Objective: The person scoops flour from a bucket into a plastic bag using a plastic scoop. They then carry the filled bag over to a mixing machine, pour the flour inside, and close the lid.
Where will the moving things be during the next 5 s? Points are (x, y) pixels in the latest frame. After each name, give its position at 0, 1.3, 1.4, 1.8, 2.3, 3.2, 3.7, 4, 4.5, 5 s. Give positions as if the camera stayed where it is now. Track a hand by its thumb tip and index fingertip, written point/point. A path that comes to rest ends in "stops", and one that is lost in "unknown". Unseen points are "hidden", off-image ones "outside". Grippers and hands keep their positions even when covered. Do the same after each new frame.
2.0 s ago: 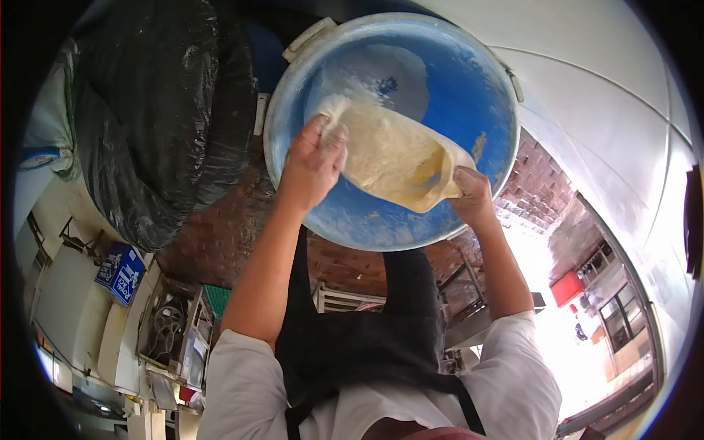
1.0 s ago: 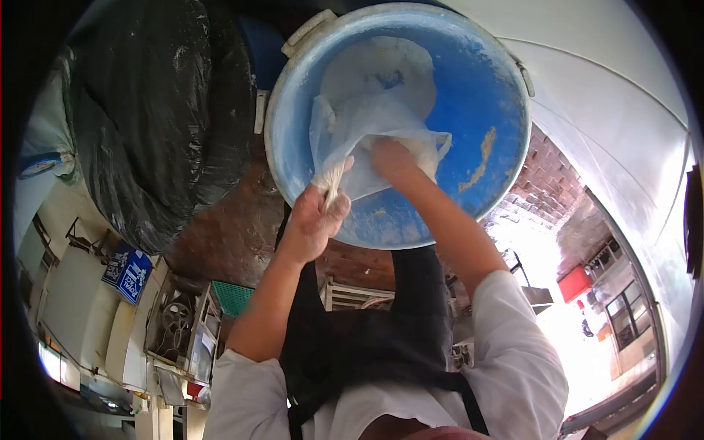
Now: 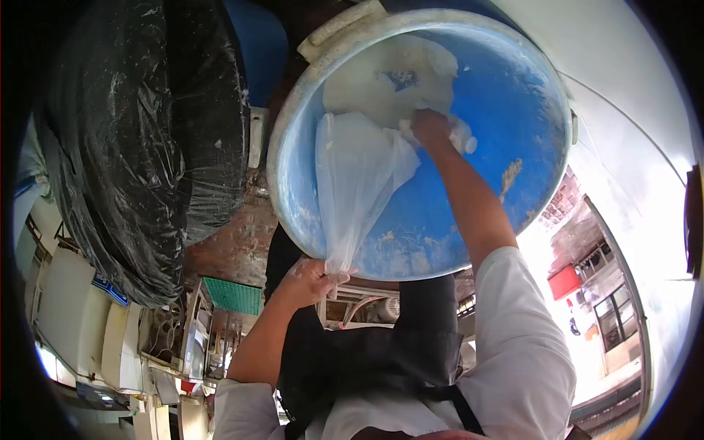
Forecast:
cut plastic jug scoop: (442, 132) (436, 92) (449, 110) (403, 150) (449, 155) (390, 75) (401, 142) (430, 161) (426, 131) (396, 82)
clear plastic bag: (357, 176) (374, 164) (382, 153) (355, 144) (356, 169) (362, 126) (348, 118) (347, 142) (356, 207) (358, 165)
left hand: (349, 274)/(354, 270) (363, 225)/(367, 217) (347, 160)/(354, 157) (354, 115)/(364, 125) (380, 251)/(369, 228) (331, 131)/(336, 121) (343, 100)/(362, 100) (366, 189)/(374, 188) (364, 353)/(376, 319) (387, 277)/(389, 255)
right hand: (416, 121)/(420, 119) (447, 126)/(457, 119) (463, 147)/(473, 138) (392, 162)/(384, 148) (459, 139)/(462, 131) (407, 104)/(414, 96) (395, 148)/(387, 137) (444, 152)/(439, 139) (405, 130)/(410, 124) (410, 91)/(421, 85)

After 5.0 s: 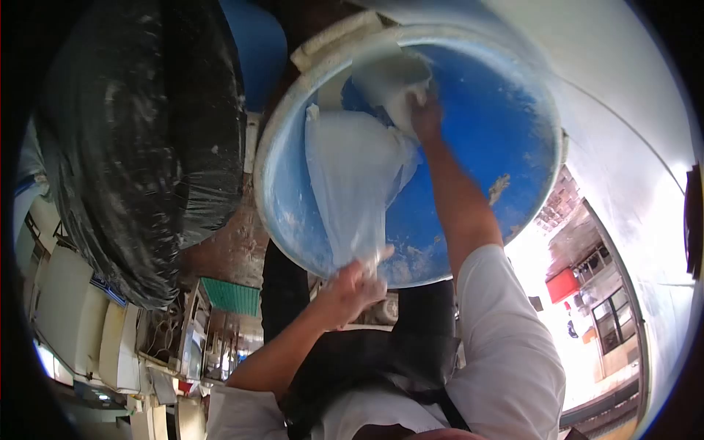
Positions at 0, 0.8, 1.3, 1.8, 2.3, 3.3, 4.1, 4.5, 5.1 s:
cut plastic jug scoop: (394, 86) (447, 153) (386, 124) (386, 124) (386, 124) (386, 124) (386, 124) (386, 124) (375, 164)
clear plastic bag: (354, 170) (357, 127) (353, 195) (385, 209) (451, 334) hidden hidden hidden hidden
left hand: (382, 283)/(384, 260) (340, 140)/(363, 146) (372, 381)/(393, 346) (392, 432)/(413, 386) unknown
right hand: (408, 95)/(419, 89) (443, 153)/(443, 136) (430, 189)/(445, 179) (484, 259)/(482, 266) outside/(578, 412) unknown

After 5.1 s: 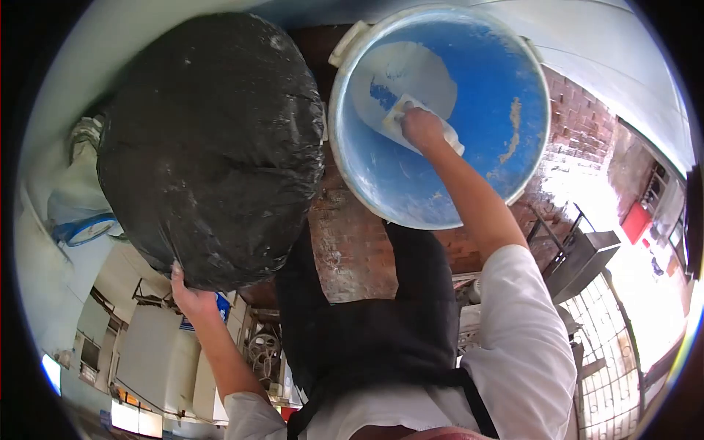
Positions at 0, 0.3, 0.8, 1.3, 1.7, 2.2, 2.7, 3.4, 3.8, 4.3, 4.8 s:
cut plastic jug scoop: (412, 124) (463, 137) (598, 193) (566, 174) (602, 181) (624, 152) (625, 153) hidden (521, 21) (208, 166) (278, 99)
black plastic-covered lid: (211, 152) (255, 181) (442, 128) (453, 113) (457, 109) (457, 109) (457, 109) (457, 109) hidden hidden hidden
black plastic-covered lid: hidden hidden (207, 144) (207, 144) (207, 144) (207, 144) (199, 163) (387, 135) (446, 136) (466, 117) (466, 117)
left hand: (173, 267)/(181, 251) (210, 304)/(203, 273) (374, 208)/(362, 187) (407, 198)/(361, 191) (190, 213)/(185, 212) (174, 226)/(186, 227) (155, 242)/(169, 227) (252, 235)/(253, 207) (383, 188)/(357, 130) (164, 204)/(161, 197) (169, 192)/(167, 184)
right hand: (402, 123)/(409, 114) (463, 128)/(469, 121) (568, 230)/(571, 235) (539, 177)/(537, 175) (574, 190)/(572, 184) (577, 186)/(579, 181) (575, 188)/(576, 182) (647, 257)/(657, 240) (477, 268)/(511, 261) (204, 143)/(212, 142) (281, 88)/(292, 89)

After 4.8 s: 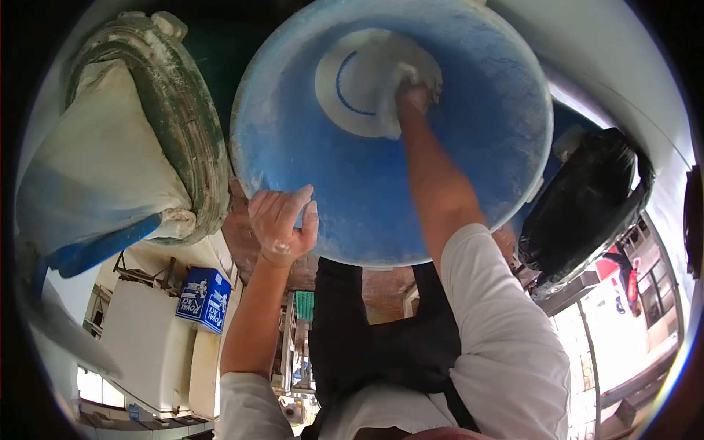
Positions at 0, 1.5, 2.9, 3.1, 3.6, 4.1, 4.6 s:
cut plastic jug scoop: (398, 93) (365, 89) hidden hidden hidden hidden (428, 197)
right hand: (403, 82)/(410, 86) (396, 143)/(405, 128) unknown

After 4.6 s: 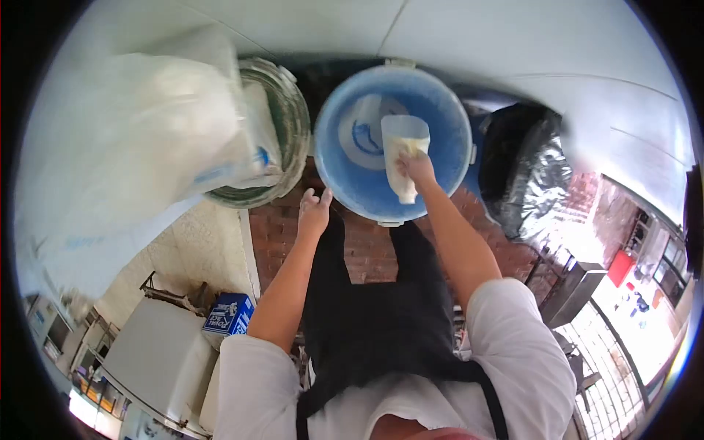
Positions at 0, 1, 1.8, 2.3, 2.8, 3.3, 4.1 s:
cut plastic jug scoop: (405, 154) (387, 119) (357, 142) (379, 165) (409, 33) hidden outside
clear plastic bag: (148, 126) (148, 126) (148, 126) (148, 126) (134, 134) (133, 121) (148, 137)
left hand: (329, 186)/(313, 185) (331, 175)/(313, 174) (332, 173)/(320, 170) (335, 179)/(322, 178) (76, 150)/(53, 149) (101, 206)/(86, 165) (74, 218)/(55, 203)
right hand: (400, 150)/(400, 156) (376, 129)/(377, 128) (379, 144)/(375, 134) (405, 183)/(409, 171) (582, 332)/(628, 243) unknown

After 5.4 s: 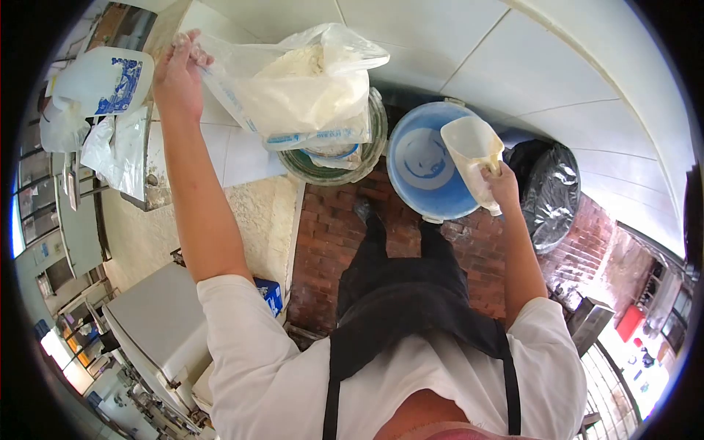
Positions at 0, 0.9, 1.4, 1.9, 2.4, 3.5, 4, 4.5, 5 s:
cut plastic jug scoop: (475, 157) (436, 155) (423, 137) (423, 137) (423, 137) (423, 137) (423, 137) (426, 140) (430, 153)
clear plastic bag: (303, 90) (326, 90) hidden hidden hidden hidden hidden hidden hidden
left hand: (185, 38)/(198, 30) (408, 164)/(406, 156) (410, 168)/(409, 165) stops
right hand: (483, 170)/(488, 170) (433, 170)/(438, 166) (439, 159)/(439, 153) (431, 180)/(434, 180) (405, 164)/(400, 168) (410, 175)/(409, 177) (411, 150)/(409, 148) (419, 149)/(421, 147) (423, 136)/(424, 136)

